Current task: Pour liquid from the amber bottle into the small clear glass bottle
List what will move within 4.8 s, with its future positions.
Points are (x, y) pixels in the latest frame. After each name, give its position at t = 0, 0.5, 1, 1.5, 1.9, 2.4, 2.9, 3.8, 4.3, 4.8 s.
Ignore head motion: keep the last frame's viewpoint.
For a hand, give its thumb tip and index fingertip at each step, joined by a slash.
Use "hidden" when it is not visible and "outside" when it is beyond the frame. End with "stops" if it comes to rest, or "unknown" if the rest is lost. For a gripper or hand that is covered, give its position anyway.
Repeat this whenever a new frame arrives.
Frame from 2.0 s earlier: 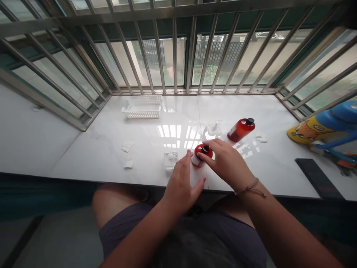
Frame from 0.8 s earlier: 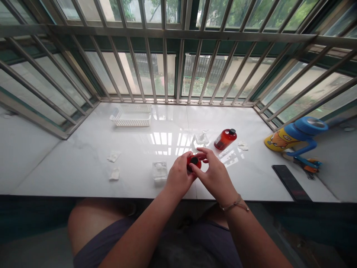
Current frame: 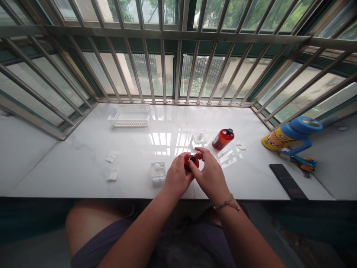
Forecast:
right hand: (192, 162)/(195, 149) (194, 163)/(192, 149) (192, 163)/(195, 149) (193, 163)/(192, 148) (193, 164)/(192, 148) (194, 164)/(191, 152) (194, 163)/(188, 158) (192, 165)/(191, 159) stops

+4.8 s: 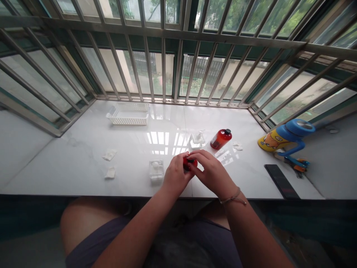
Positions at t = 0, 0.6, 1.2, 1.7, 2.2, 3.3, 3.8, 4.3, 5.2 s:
small black bottle cap: (190, 160) (191, 159) (210, 154) (230, 158) (239, 158) stops
right hand: (192, 163)/(188, 160) (192, 162)/(190, 157) (213, 153)/(211, 153) (231, 156)/(229, 159) (231, 159)/(236, 159) unknown

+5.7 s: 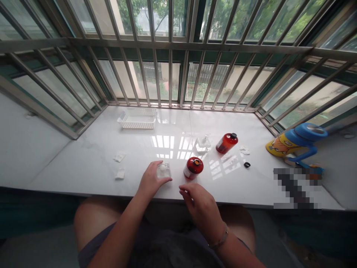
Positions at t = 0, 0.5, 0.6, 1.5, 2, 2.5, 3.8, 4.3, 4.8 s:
square clear glass bottle: (163, 173) (176, 196) (178, 198) (182, 204) (181, 202) stops
white pump top with tube: (163, 169) (177, 194) (179, 196) (184, 201) (182, 200) (185, 200) (184, 195) stops
left hand: (170, 178)/(163, 163) (174, 199)/(171, 175) (174, 202)/(173, 177) (180, 213)/(181, 183) (178, 211)/(180, 182) (181, 211)/(181, 181) (181, 206)/(180, 179) (181, 206)/(181, 180) (185, 209)/(181, 180)
right hand: (185, 192)/(180, 190) (176, 199)/(185, 177) (176, 200)/(185, 177) (184, 207)/(190, 179) (184, 207)/(191, 179) (187, 205)/(190, 180) (184, 200)/(189, 178) (186, 203)/(186, 179) (188, 202)/(191, 182)

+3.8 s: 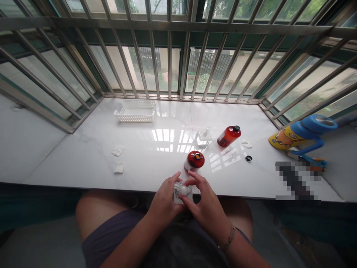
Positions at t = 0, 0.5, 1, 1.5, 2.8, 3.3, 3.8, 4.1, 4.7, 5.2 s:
square clear glass bottle: (182, 194) (183, 194) (183, 194) (182, 194) (167, 183) (165, 182) (168, 181) (176, 186) (194, 200) (200, 194)
white pump top with tube: (184, 191) (185, 192) (186, 193) (192, 196) hidden (253, 145) (257, 141) stops
left hand: (180, 200)/(179, 173) (181, 200)/(180, 174) (185, 203)/(181, 174) (187, 204)/(180, 174) (174, 190)/(164, 168) (171, 188)/(162, 169) (174, 187)/(165, 169) (183, 195)/(174, 173) (199, 217)/(196, 184) (203, 213)/(196, 173)
right hand: (184, 195)/(189, 173) (186, 197)/(186, 174) (188, 197)/(191, 177) (192, 200)/(202, 179) unknown

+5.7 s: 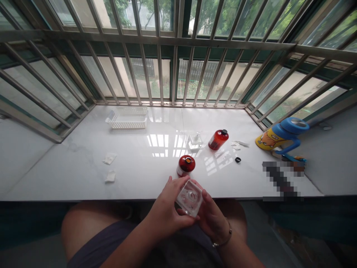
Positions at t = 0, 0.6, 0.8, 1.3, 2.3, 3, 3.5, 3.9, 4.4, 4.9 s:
amber bottle with white label: (186, 165) (186, 165) (185, 164) (178, 173) (176, 182) stops
square clear glass bottle: (190, 198) (208, 183) (212, 176) (206, 171) (196, 173) (197, 172) (197, 171) (196, 172) (197, 171) (196, 168)
left hand: (192, 217)/(190, 178) (183, 173)/(176, 154) (191, 175)/(181, 153) (183, 184)/(178, 162) (180, 194)/(177, 169) stops
right hand: (202, 189)/(190, 181) (223, 178)/(211, 169) (227, 173)/(216, 164) (214, 171)/(212, 161) (197, 174)/(201, 162) (194, 174)/(200, 160) (193, 174)/(200, 159) (192, 175)/(199, 159) (192, 176)/(199, 159) (194, 171)/(199, 158)

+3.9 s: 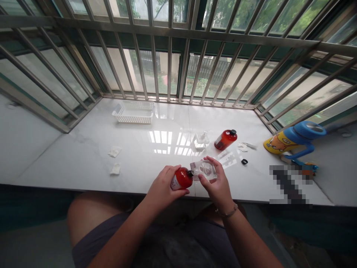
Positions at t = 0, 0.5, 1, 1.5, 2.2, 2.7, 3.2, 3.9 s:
amber bottle with white label: (181, 179) (181, 179) (180, 177) (171, 170) (179, 172) stops
square clear glass bottle: (204, 170) (204, 169) (202, 167) (206, 164) (204, 164) stops
left hand: (186, 192)/(182, 167) (186, 192)/(182, 167) (186, 190)/(181, 166) (178, 180)/(173, 160) (183, 184)/(180, 161) stops
right hand: (199, 174)/(207, 158) (198, 174)/(206, 158) (201, 170)/(206, 156) (211, 163)/(212, 154) (203, 166)/(208, 153) (197, 169)/(205, 153) (197, 169)/(204, 151) (197, 168)/(205, 150)

